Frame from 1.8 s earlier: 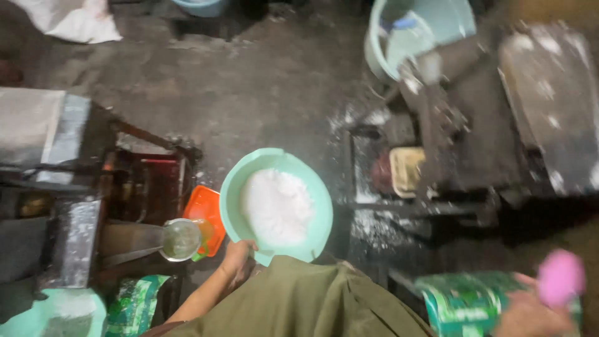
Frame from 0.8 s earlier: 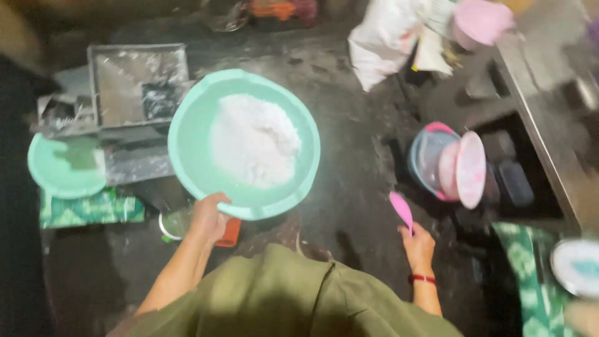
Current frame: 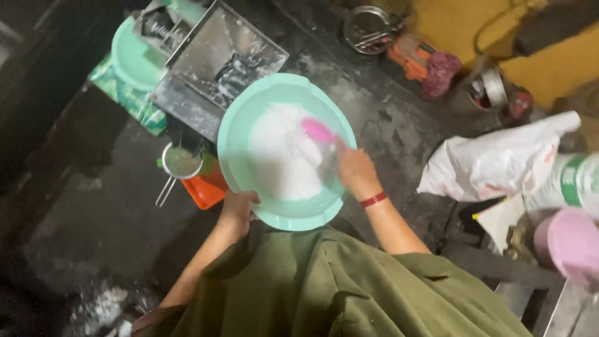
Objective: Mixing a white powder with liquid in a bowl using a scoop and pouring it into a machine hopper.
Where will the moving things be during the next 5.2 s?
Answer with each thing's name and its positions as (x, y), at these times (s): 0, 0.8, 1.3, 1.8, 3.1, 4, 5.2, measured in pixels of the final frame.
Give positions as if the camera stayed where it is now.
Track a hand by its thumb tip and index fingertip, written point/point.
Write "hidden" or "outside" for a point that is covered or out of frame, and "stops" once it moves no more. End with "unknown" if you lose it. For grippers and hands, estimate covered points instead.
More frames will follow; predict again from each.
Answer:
large mint green plastic bowl: (286, 152) (290, 152) (301, 153) (290, 151) (291, 141) (302, 133) (297, 143)
pink plastic scoop: (326, 136) (312, 109) (336, 107) (311, 154) (284, 128) (299, 99) (318, 111)
left hand: (267, 201)/(251, 182) (245, 172)/(228, 156) (260, 193)/(248, 187) (248, 192)/(236, 181) (245, 180)/(236, 171) (256, 173)/(246, 171) (250, 178)/(241, 177)
right hand: (345, 158)/(336, 138) (332, 118)/(328, 115) (354, 117)/(345, 109) (340, 162)/(339, 164) (303, 129)/(294, 125) (327, 100)/(323, 98) (343, 118)/(346, 116)

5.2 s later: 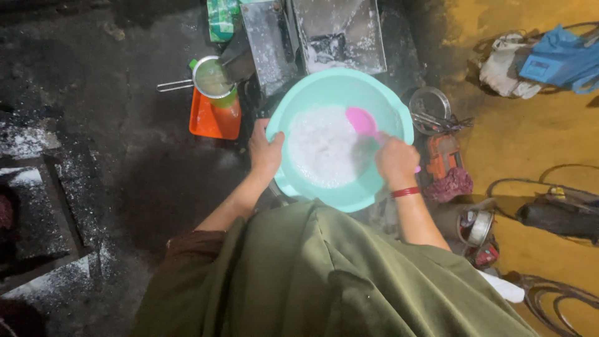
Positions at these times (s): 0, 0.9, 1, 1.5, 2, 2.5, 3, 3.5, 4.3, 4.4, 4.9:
pink plastic scoop: (370, 129) (351, 61) (358, 59) (343, 141) (328, 152) (364, 66) (363, 121) (343, 133) (373, 150) (349, 161) (360, 117)
right hand: (385, 150)/(386, 151) (379, 85)/(368, 71) (385, 92)/(374, 76) (368, 148)/(364, 149) (336, 159)/(330, 149) (370, 77)/(364, 72) (382, 140)/(382, 141) (365, 150)/(355, 137) (385, 158)/(388, 158) (357, 169)/(364, 164) (381, 137)/(370, 122)

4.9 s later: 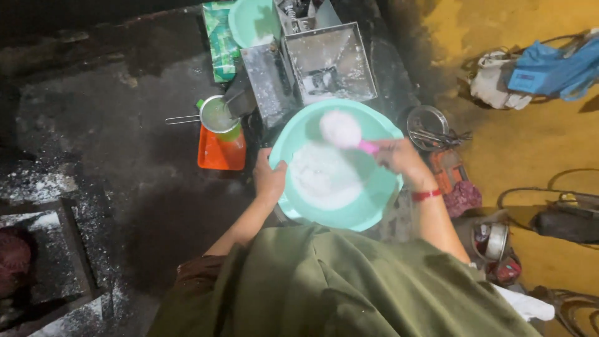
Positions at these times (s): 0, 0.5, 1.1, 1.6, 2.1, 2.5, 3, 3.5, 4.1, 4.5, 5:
large mint green plastic bowl: (338, 164) (333, 163) (340, 163) (338, 162) (339, 163) (340, 163) (337, 165) (342, 163) (340, 167) (335, 154) (341, 24)
pink plastic scoop: (358, 140) (350, 90) (333, 171) (341, 88) (356, 195) (348, 176) (334, 95) (330, 174) (362, 105) (360, 57) (363, 35)
left hand: (283, 162)/(274, 153) (281, 165)/(273, 156) (284, 163)/(275, 153) (283, 165)/(273, 155) (281, 165)/(273, 156) (282, 166)/(273, 155) (279, 169)/(273, 161) (285, 172)/(274, 163) (291, 176)/(278, 157) (292, 185)/(281, 153) (283, 84)/(288, 33)
right hand: (379, 157)/(368, 144) (381, 123)/(366, 108) (353, 185)/(340, 170) (369, 115)/(354, 98) (371, 198)/(366, 198) (366, 188)/(358, 179) (369, 119)/(345, 95) (348, 185)/(341, 178) (384, 136)/(374, 118) (376, 99)/(371, 76) (364, 62)/(367, 47)

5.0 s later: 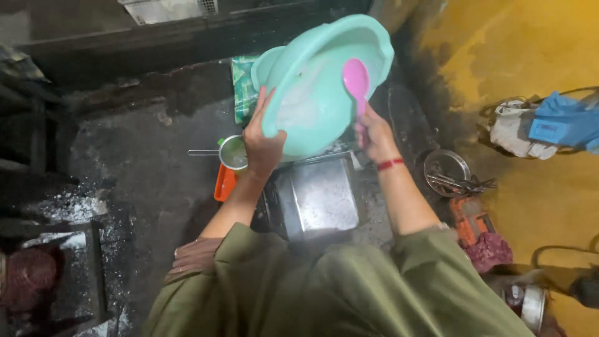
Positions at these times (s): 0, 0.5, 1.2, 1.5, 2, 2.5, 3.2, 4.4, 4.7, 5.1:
large mint green plastic bowl: (323, 86) (331, 72) (333, 69) (334, 69) (341, 71) (344, 73) (354, 75) (350, 72) (345, 71) (342, 70)
pink plastic scoop: (358, 90) (342, 53) (350, 86) (341, 101) (338, 91) (387, 56) (348, 110) (355, 93) (354, 73) (343, 117)
left hand: (272, 134)/(274, 93) (278, 114)/(275, 73) (275, 113)/(274, 70) (277, 113)/(279, 72) (278, 116)/(284, 73) (278, 117)/(288, 76) (285, 120)/(298, 82) (281, 115)/(296, 74) (279, 113)/(286, 71) (276, 114)/(285, 73)
right hand: (358, 113)/(362, 100) (369, 81)/(365, 64) (371, 98)/(363, 79) (358, 110)/(360, 110) (357, 92)/(349, 80) (394, 92)/(394, 68) (362, 109)/(354, 103) (363, 118)/(364, 96) (374, 95)/(370, 79) (365, 125)/(353, 113)

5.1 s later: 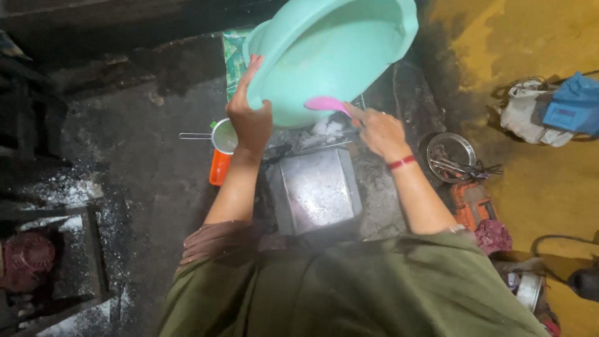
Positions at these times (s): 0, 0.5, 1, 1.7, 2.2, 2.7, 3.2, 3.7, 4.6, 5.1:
large mint green plastic bowl: (329, 56) (339, 60) (238, 94) (175, 206) (161, 208) (131, 223) (110, 222) (109, 234) (140, 222) (182, 215)
pink plastic scoop: (336, 106) (354, 117) (360, 122) (325, 131) (315, 130) (316, 120) (307, 120) (299, 97) (339, 126) (332, 129)
left hand: (256, 108)/(262, 60) (265, 111)/(272, 75) (229, 166)/(201, 147) (196, 263)/(193, 263) (177, 253)/(179, 259) (148, 264)/(150, 269) (131, 264)/(135, 270) (127, 271)/(130, 277) (152, 259)/(155, 265) (196, 255)/(196, 261)
right hand: (360, 115)/(347, 101) (371, 133)/(365, 116) (381, 138)/(388, 146) (344, 136)/(340, 137) (328, 130)/(335, 137) (329, 129)/(333, 134) (319, 127)/(324, 134) (306, 120)/(314, 118) (346, 128)/(350, 133) (342, 131)/(346, 136)

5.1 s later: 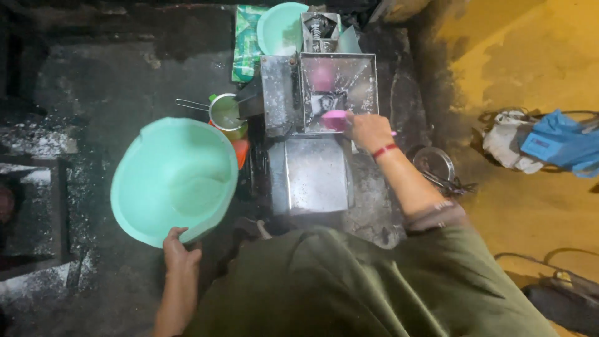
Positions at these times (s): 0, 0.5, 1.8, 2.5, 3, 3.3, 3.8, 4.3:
large mint green plastic bowl: (174, 182) (192, 197) (147, 246) outside outside outside (96, 322) (105, 289)
pink plastic scoop: (343, 120) (343, 92) (305, 146) (271, 185) (270, 182) (273, 182) (268, 181) (268, 183)
left hand: (184, 225)/(182, 231) (204, 235)/(202, 242) (167, 288)/(169, 294) outside outside outside outside outside/(136, 321)
right hand: (353, 123)/(355, 129) (360, 101)/(365, 102) (319, 167)/(321, 158) (279, 193)/(283, 172) (283, 192)/(283, 170) (283, 190)/(284, 169) (282, 190)/(283, 170) (277, 194)/(284, 168)

